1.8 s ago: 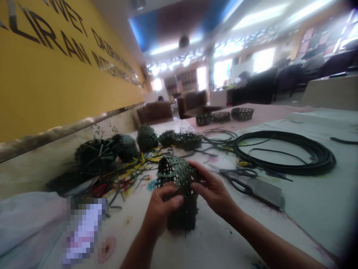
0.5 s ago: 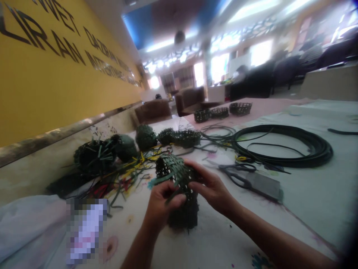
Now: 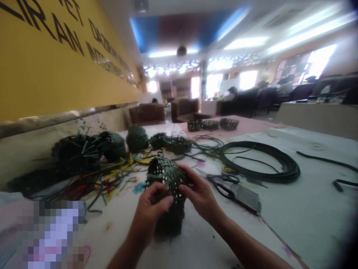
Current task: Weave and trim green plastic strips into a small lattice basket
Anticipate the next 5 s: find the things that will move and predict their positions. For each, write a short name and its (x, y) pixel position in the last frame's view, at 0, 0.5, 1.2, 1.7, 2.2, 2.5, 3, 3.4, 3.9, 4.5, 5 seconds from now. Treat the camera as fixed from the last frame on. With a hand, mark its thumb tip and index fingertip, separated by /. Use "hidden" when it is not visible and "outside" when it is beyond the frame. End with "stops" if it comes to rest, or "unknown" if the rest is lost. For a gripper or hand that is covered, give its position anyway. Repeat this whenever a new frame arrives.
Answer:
green woven lattice basket in progress: (168, 190) (170, 190) (172, 190) (173, 189) (175, 187) (177, 188) (178, 190) (177, 189) (175, 190) (171, 192) (171, 193)
left hand: (172, 199)/(167, 197) (173, 198)/(168, 194) (170, 197)/(171, 190) (168, 194)/(171, 195) (168, 192)/(170, 193) (168, 191)/(170, 192) (172, 192)/(172, 196) (171, 192)/(173, 200) (169, 197)/(171, 201) (168, 192)/(157, 176) (168, 195)/(160, 183)
right hand: (179, 188)/(178, 168) (179, 188)/(178, 169) (180, 185)/(180, 167) (180, 186)/(181, 168) (181, 185)/(183, 168) (182, 185)/(184, 168) (182, 185)/(185, 169) (183, 185)/(185, 169) (180, 187)/(182, 169) (177, 192)/(180, 169) (176, 196)/(179, 172)

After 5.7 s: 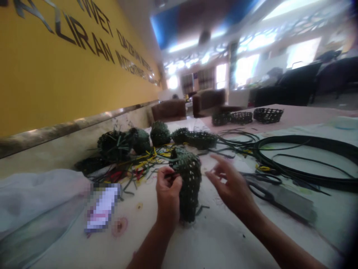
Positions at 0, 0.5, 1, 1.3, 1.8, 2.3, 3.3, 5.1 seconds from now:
green woven lattice basket in progress: (187, 182) (170, 184) (170, 185) (177, 185) (181, 185) (179, 186) (174, 188) (178, 188)
black-handled scissors: (258, 184) (251, 181) (245, 179) (242, 178) (229, 183) (209, 186) (203, 181) (212, 182)
left hand: (179, 177)/(171, 172) (159, 172)/(152, 170) (159, 172)/(152, 171) (170, 177)/(162, 174) (174, 178)/(166, 175) (172, 178)/(165, 176) (166, 176)/(160, 174) (174, 176)/(168, 171)

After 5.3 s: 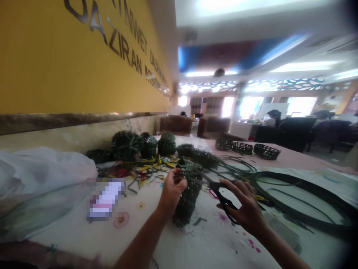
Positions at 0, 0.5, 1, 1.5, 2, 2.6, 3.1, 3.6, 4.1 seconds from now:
green woven lattice basket in progress: (188, 192) (192, 191) (192, 191) (193, 192) (194, 193) (197, 193) (193, 199) (198, 208) (196, 212)
black-handled scissors: (219, 191) (220, 194) (222, 194) (223, 197) (225, 199) (223, 196) (217, 198) (220, 202) (231, 200)
left hand: (187, 180)/(183, 173) (188, 183)/(187, 180) (191, 181)/(183, 172) (191, 184)/(190, 183) (192, 183)/(189, 181) (198, 183)/(193, 185) (198, 185)/(193, 190) (200, 187)/(196, 192) (198, 192)/(194, 195)
right hand: (218, 200)/(221, 180) (220, 202)/(223, 183) (221, 203)/(225, 184) (220, 206)/(224, 187) (223, 206)/(228, 188) (221, 201)/(225, 189) (215, 205)/(219, 193) (214, 208)/(220, 194) (229, 202)/(232, 189)

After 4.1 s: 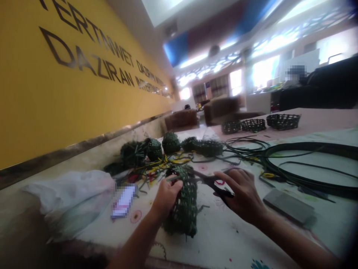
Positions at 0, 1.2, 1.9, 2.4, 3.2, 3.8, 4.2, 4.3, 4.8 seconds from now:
green woven lattice basket in progress: (184, 200) (182, 201) (182, 202) (182, 196) (186, 168) (192, 176) (186, 177) stops
black-handled scissors: (214, 184) (212, 189) (213, 188) (213, 185) (224, 188) (217, 185) stops
left hand: (184, 183)/(182, 186) (182, 184)/(180, 188) (181, 186)/(176, 191) (181, 178)/(178, 184) (176, 157)/(176, 159) (186, 173)/(186, 171) (181, 176)/(183, 173) stops
right hand: (216, 186)/(216, 174) (215, 192)/(216, 180) (214, 193)/(214, 180) (218, 187)/(214, 175) (231, 189)/(225, 179) (198, 178)/(198, 165) (189, 179)/(188, 166) (190, 180)/(189, 167) (189, 181)/(190, 169)

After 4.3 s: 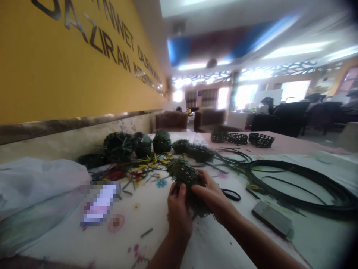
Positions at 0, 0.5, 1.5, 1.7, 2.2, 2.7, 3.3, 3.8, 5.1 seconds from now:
green woven lattice basket in progress: (188, 184) (190, 184) (191, 187) (191, 186) (191, 179) (194, 181) (195, 180) (195, 177) (210, 179)
left hand: (185, 182)/(184, 178) (183, 182)/(182, 178) (184, 176)/(185, 166) (185, 180)/(187, 173) (180, 179)/(179, 172) (180, 180)/(181, 174) (185, 186)/(188, 181) (186, 186)/(190, 182) (191, 188)/(196, 190)
right hand: (194, 187)/(191, 172) (193, 188)/(192, 174) (213, 188)/(193, 174) (211, 179)/(201, 164) (197, 181)/(195, 188) (199, 185)/(190, 188) (199, 190)/(191, 189) (197, 186)/(201, 196) (204, 192)/(214, 201)

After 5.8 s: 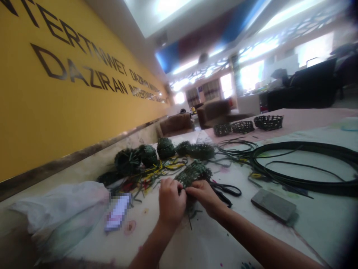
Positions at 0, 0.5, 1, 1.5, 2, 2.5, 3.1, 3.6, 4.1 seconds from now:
green woven lattice basket in progress: (193, 176) (193, 182) (192, 181) (188, 182) (184, 179) (183, 178) (182, 179) (190, 183) (191, 182)
left hand: (179, 189)/(183, 190) (176, 185)/(182, 185) (181, 183)/(182, 171) (181, 184)/(179, 172) (182, 192)/(177, 174) (181, 194)/(181, 186) (179, 194)/(180, 188) (173, 193)/(176, 192) (175, 194)/(178, 194)
right hand: (187, 192)/(195, 196) (185, 190)/(195, 197) (186, 189)/(194, 196) (185, 190)/(191, 197) (184, 191)/(190, 199) (181, 191)/(190, 200) (180, 191)/(188, 200) (177, 195)/(185, 207) (180, 194)/(188, 205)

